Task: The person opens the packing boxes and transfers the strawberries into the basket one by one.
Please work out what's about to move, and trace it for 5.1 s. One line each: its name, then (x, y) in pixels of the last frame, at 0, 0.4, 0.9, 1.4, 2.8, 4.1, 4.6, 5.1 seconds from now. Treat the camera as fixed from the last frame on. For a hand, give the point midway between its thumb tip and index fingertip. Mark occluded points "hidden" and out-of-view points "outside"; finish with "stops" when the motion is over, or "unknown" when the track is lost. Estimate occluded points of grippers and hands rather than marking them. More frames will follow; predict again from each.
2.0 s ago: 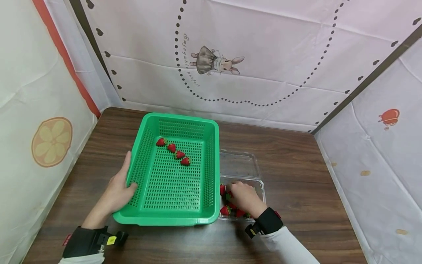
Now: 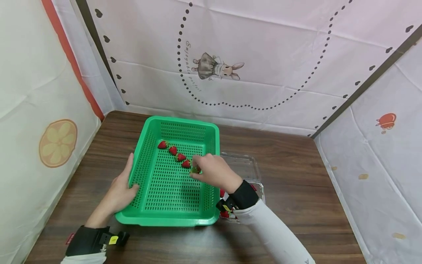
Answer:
red strawberry: (195, 169) (183, 176) hidden hidden (183, 209) stops
red strawberry: (234, 207) (234, 207) (234, 207) (234, 207) (234, 207) (234, 207) (232, 200) (229, 180)
right hand: (185, 172) (172, 177) (166, 186) (166, 182) (214, 172) (225, 207) (224, 200) (219, 182)

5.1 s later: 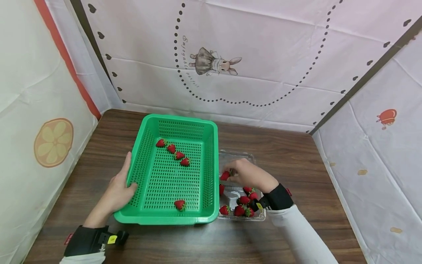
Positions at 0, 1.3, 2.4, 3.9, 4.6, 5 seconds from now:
red strawberry: (226, 175) (175, 177) (174, 187) stops
right hand: (215, 177) (169, 176) (162, 183) (213, 185) (209, 191) (211, 198)

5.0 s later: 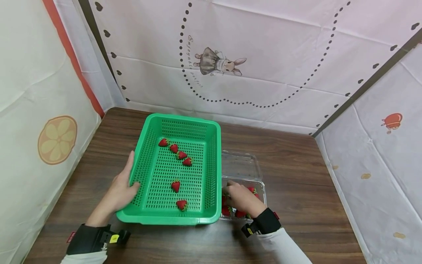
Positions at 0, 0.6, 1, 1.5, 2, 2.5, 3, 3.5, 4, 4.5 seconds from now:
red strawberry: (225, 194) (226, 195) (231, 181) (215, 168) (188, 163) (178, 170) (173, 174) stops
right hand: (213, 199) (216, 197) (220, 184) (204, 172) (179, 164) (169, 171) (168, 174) (166, 172) (170, 165) (209, 170)

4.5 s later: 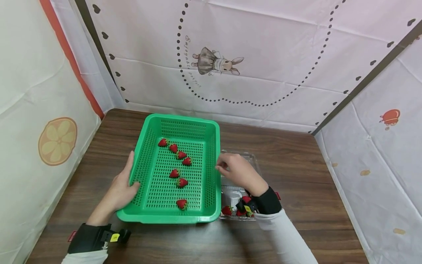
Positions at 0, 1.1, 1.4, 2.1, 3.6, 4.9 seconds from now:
red strawberry: (227, 210) (225, 209) (225, 206) (225, 172) (180, 165) (179, 168)
right hand: (208, 169) (216, 208) (216, 204) (215, 172) (175, 165) (215, 174)

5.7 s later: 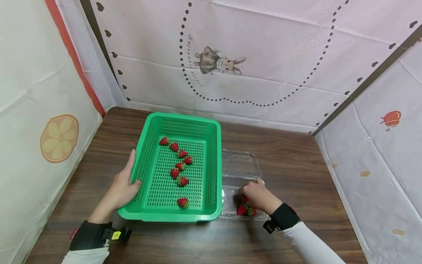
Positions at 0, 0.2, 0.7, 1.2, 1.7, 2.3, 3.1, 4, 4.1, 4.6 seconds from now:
red strawberry: (245, 198) (244, 197) (243, 187) (234, 174) (211, 168) (186, 167) hidden (182, 172) stops
right hand: (235, 199) (234, 199) (229, 188) (221, 178) (201, 171) (181, 169) (174, 170) (189, 166) (196, 167) (224, 183)

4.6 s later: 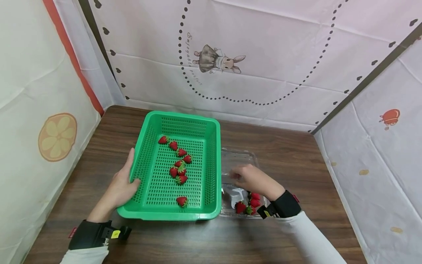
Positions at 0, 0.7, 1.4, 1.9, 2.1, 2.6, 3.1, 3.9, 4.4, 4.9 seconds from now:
red strawberry: (240, 208) (240, 207) (239, 197) (231, 176) (222, 170) (191, 164) (177, 160) (169, 163) stops
right hand: (223, 182) (229, 202) (229, 196) (220, 179) (212, 174) (184, 166) (170, 163) (163, 160) stops

